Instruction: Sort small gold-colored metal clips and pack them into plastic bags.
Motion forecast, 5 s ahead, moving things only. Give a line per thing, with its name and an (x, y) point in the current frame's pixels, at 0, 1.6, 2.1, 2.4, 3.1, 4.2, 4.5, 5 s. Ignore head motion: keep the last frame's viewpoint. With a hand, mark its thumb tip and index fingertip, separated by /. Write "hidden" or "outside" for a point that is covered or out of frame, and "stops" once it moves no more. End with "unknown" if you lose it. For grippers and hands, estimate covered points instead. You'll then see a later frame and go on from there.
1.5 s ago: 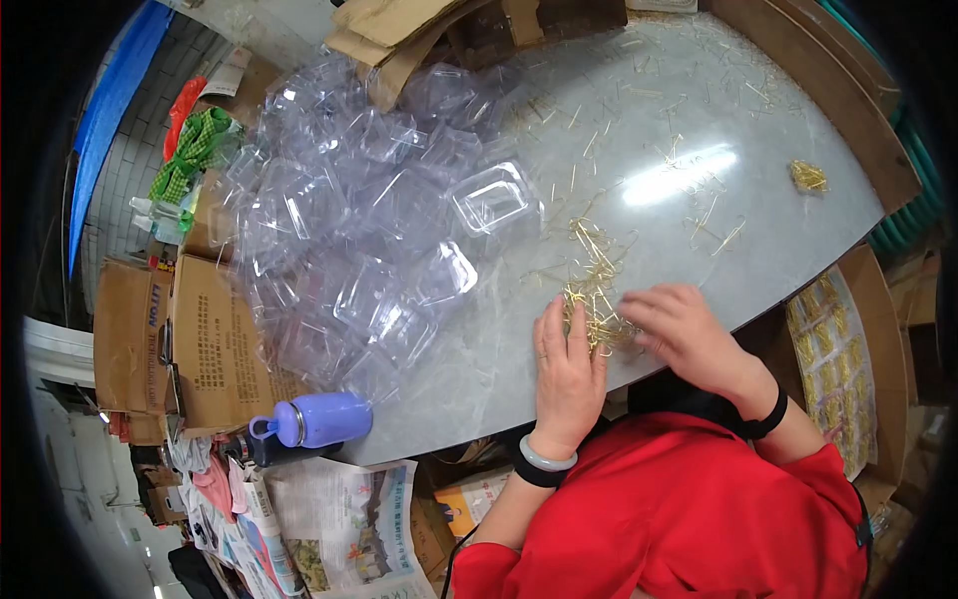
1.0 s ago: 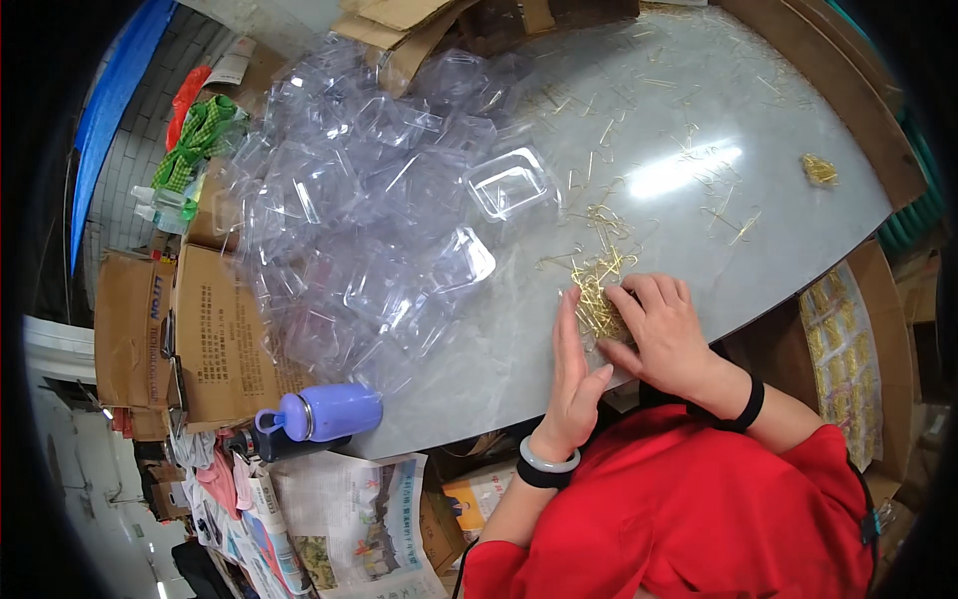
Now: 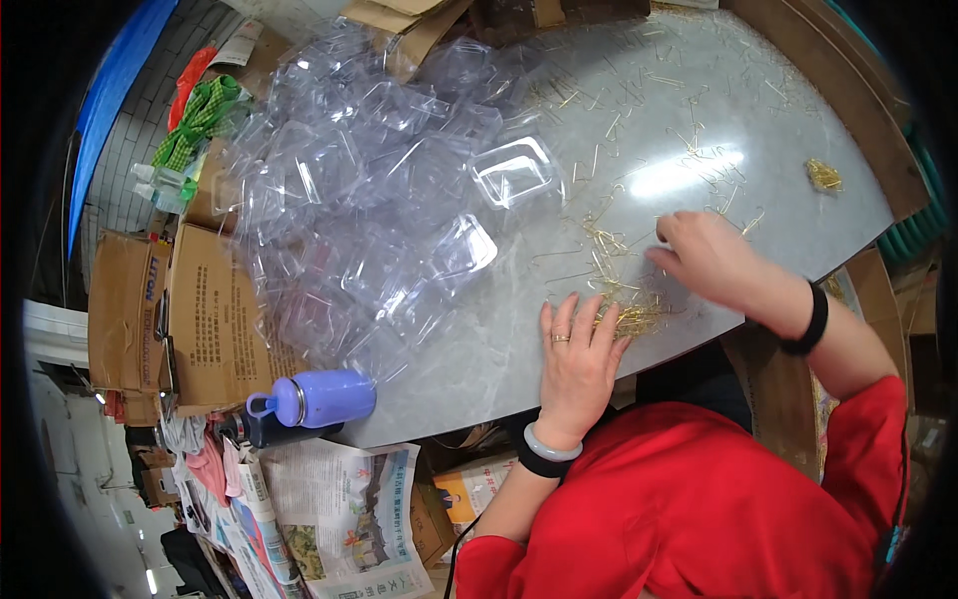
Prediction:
bunch of gold metal clips: (629, 317) (634, 313) (638, 318) (638, 322) (622, 310) (598, 321) stops
left hand: (622, 342)/(613, 307) (633, 337)/(607, 288) (642, 368)/(614, 293) (641, 370)/(615, 296) (625, 339)/(602, 283) (576, 381)/(546, 349) (582, 354)/(568, 330) (587, 354)/(551, 297)
right hand: (653, 262)/(665, 242) (687, 314)/(687, 292) (661, 362)/(665, 329) (662, 365)/(660, 345) (642, 326)/(632, 291) (630, 358)/(622, 302) (621, 354)/(618, 306) (622, 346)/(606, 293)

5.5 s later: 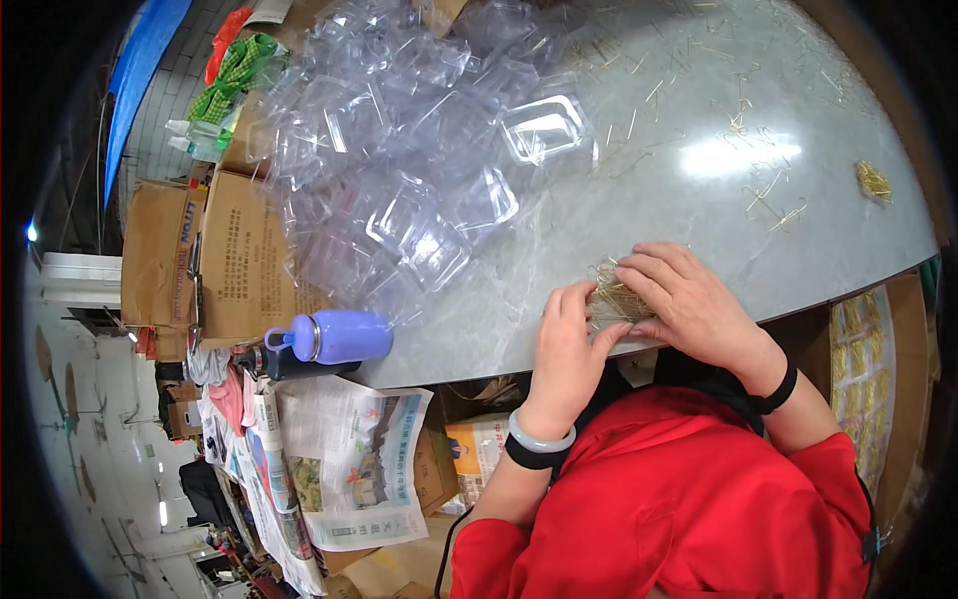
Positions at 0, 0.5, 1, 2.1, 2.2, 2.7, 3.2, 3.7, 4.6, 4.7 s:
bunch of gold metal clips: (617, 295) (618, 296) (636, 296) (655, 294) (649, 292) (651, 292) (642, 297) (622, 298) (621, 293) (620, 290)
left hand: (621, 331)/(590, 287) (596, 322)/(588, 283) (620, 338)/(613, 262) (644, 313)/(636, 251) (641, 315)/(627, 250) (641, 316)/(620, 249) (627, 322)/(608, 250) (596, 339)/(573, 291) (616, 324)/(609, 268) (616, 324)/(601, 267)
right hand: (639, 326)/(625, 272) (638, 329)/(625, 275) (649, 328)/(636, 259) (676, 316)/(666, 252) (665, 320)/(656, 245) (684, 304)/(655, 244) (657, 325)/(631, 264) (650, 315)/(631, 269) stops

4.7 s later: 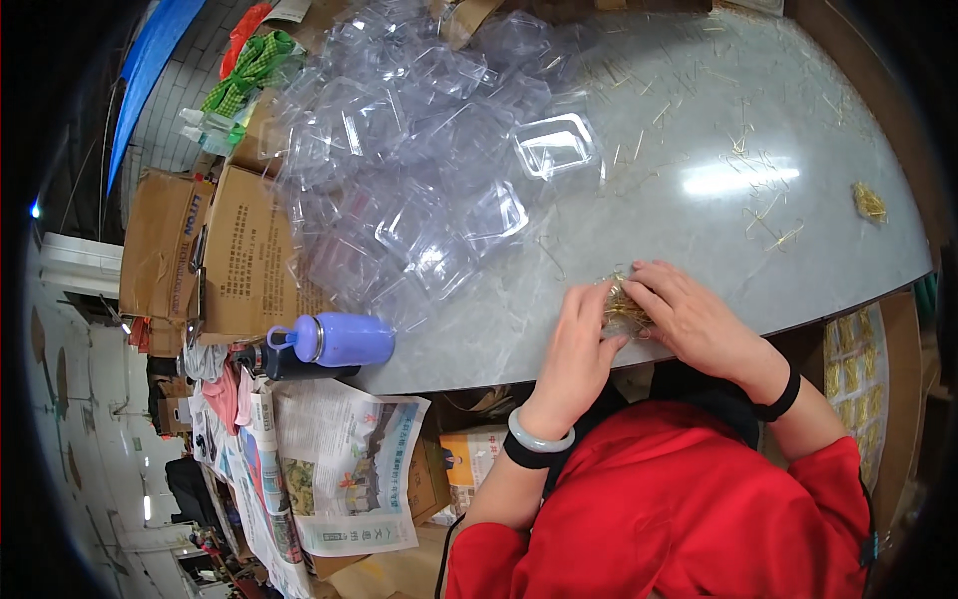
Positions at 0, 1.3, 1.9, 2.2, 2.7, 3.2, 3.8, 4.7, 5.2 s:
bunch of gold metal clips: (623, 304) (616, 309) (631, 313) (651, 279) (653, 279) (652, 273) (657, 269) (634, 307) (618, 410)
clear plastic blister tray: (554, 145) (554, 145) (554, 145) (554, 145) (563, 153) (567, 197) (564, 331) (631, 382) (618, 411)
left hand: (617, 337)/(605, 281) (611, 322)/(588, 260) (621, 325)/(609, 272) (584, 268)/(563, 235) (542, 155)/(534, 168) (543, 219)/(552, 248) (548, 339)/(553, 367) (622, 389)/(621, 354) (619, 425)/(617, 363)
right hand: (646, 335)/(628, 283) (643, 320)/(624, 280) (648, 324)/(625, 292) (682, 288)/(658, 262) (682, 289)/(664, 261) (683, 282)/(666, 254) (687, 279)/(671, 253) (666, 317)/(642, 287) (651, 408)/(622, 386)

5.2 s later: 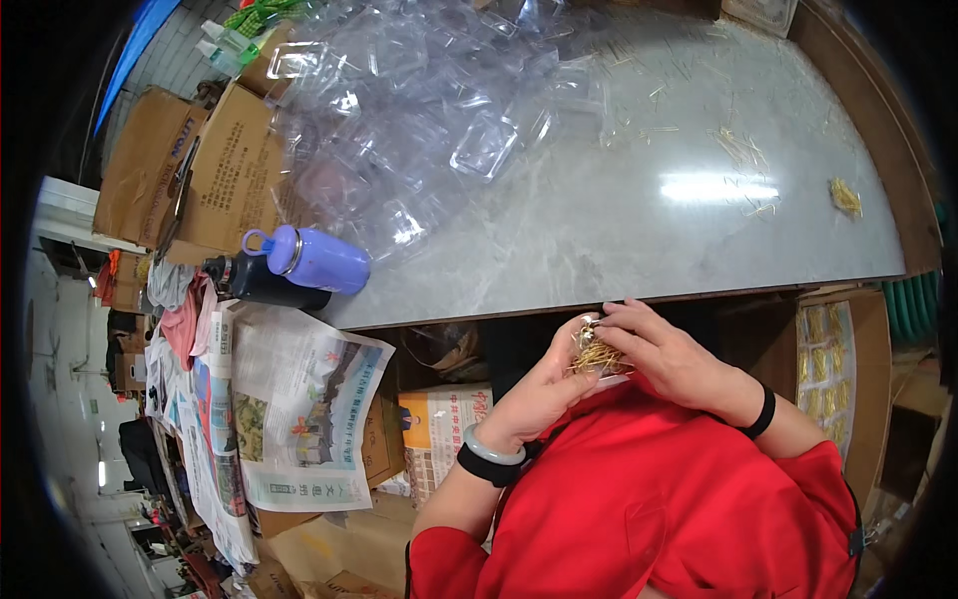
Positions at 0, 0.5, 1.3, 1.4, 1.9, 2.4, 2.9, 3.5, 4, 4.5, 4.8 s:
bunch of gold metal clips: (596, 353) (593, 239) (595, 238) (591, 234) (591, 234) (619, 245) (630, 245) (630, 247) (635, 255) stops
clear plastic blister tray: (597, 352) (594, 241) (595, 240) (590, 237) (590, 237) (619, 246) (631, 246) (633, 247) (636, 255) stops
left hand: (597, 367)/(595, 308) (577, 256)/(561, 216) (579, 262)/(566, 212) (575, 265)/(557, 215) (600, 267)/(587, 210) (624, 282)/(609, 213) (626, 284)/(613, 221) (632, 289)/(616, 211) (635, 288)/(621, 212) (634, 285)/(623, 220) (635, 292)/(631, 225)
right hand: (629, 354)/(602, 326) (626, 254)/(604, 215) (635, 243)/(630, 234) (625, 279)/(627, 271) (707, 537)/(680, 524) (716, 495)/(697, 487) (672, 265)/(671, 242) (665, 234)/(664, 222) (658, 228)/(662, 222) (652, 231)/(656, 223) (673, 263)/(676, 261)

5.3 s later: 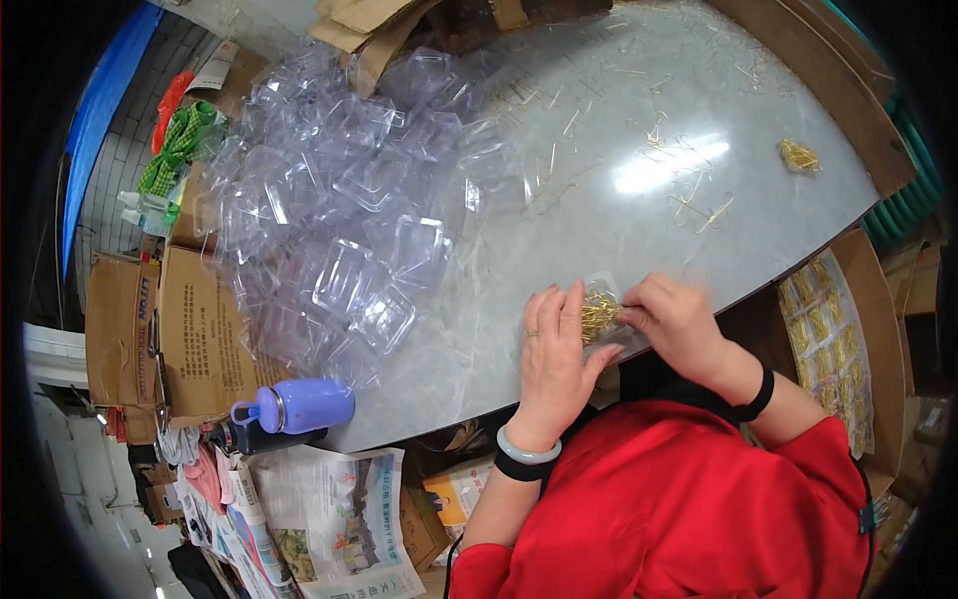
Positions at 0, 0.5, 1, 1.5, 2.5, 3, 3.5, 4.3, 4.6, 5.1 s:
left hand: (608, 346)/(579, 283) (611, 346)/(585, 290) (610, 339)/(586, 282) (607, 327)/(576, 277) (605, 325)/(582, 276) (607, 334)/(581, 276) (598, 355)/(540, 300) (625, 349)/(561, 283) (600, 347)/(560, 294) (613, 345)/(574, 296)
right hand: (623, 317)/(632, 306) (621, 310)/(622, 302) (601, 270)/(597, 261) (618, 302)/(605, 283) (628, 298)/(629, 282) (614, 284)/(611, 271) (640, 306)/(639, 288) (632, 281)/(625, 269) (646, 284)/(643, 273) (623, 290)/(615, 276)

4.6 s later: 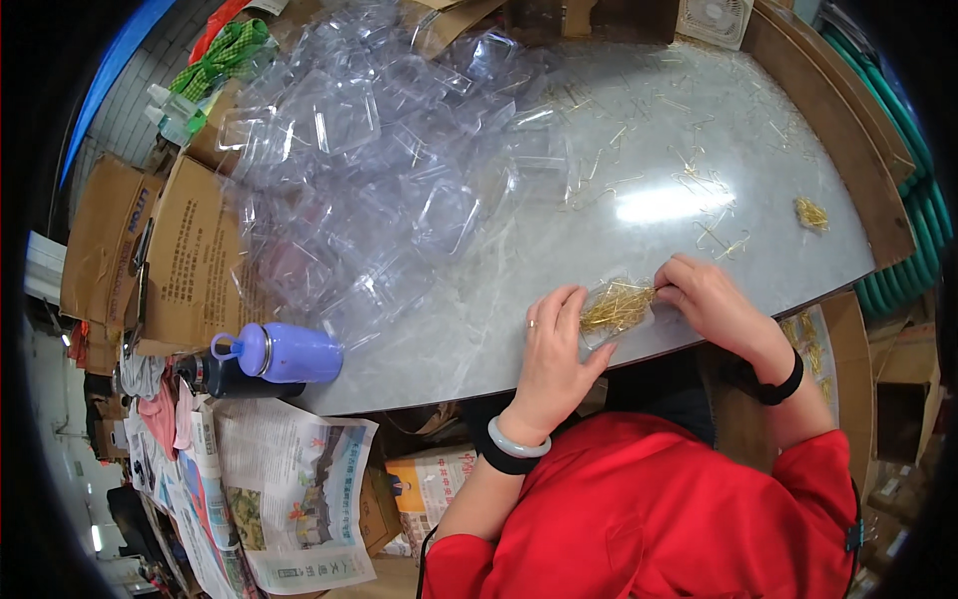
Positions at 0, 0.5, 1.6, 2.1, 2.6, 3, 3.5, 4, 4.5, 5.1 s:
bunch of gold metal clips: (615, 307) (608, 319) (609, 322) (602, 326) (592, 316) (596, 318) (590, 320) (591, 319) (583, 328) (594, 320)
clear plastic blister tray: (617, 310) (610, 321) (609, 320) (603, 326) (595, 319) (597, 320) (591, 321) (593, 320) (584, 326) (596, 320)
left hand: (607, 348)/(581, 289) (620, 348)/(594, 293) (617, 348)/(595, 293) (611, 342)/(590, 286) (602, 340)/(571, 276) (602, 341)/(579, 281) (603, 344)/(575, 281) (605, 344)/(562, 273) (605, 342)/(557, 271) (605, 343)/(571, 276)
right hand: (661, 296)/(660, 285) (642, 296)/(636, 282) (645, 319)/(642, 309) (617, 312)/(617, 313) (628, 312)/(626, 305) (623, 306)/(624, 298) (618, 303)/(624, 294) (624, 298)/(632, 294) (580, 297)/(586, 285) (616, 310)/(609, 277)

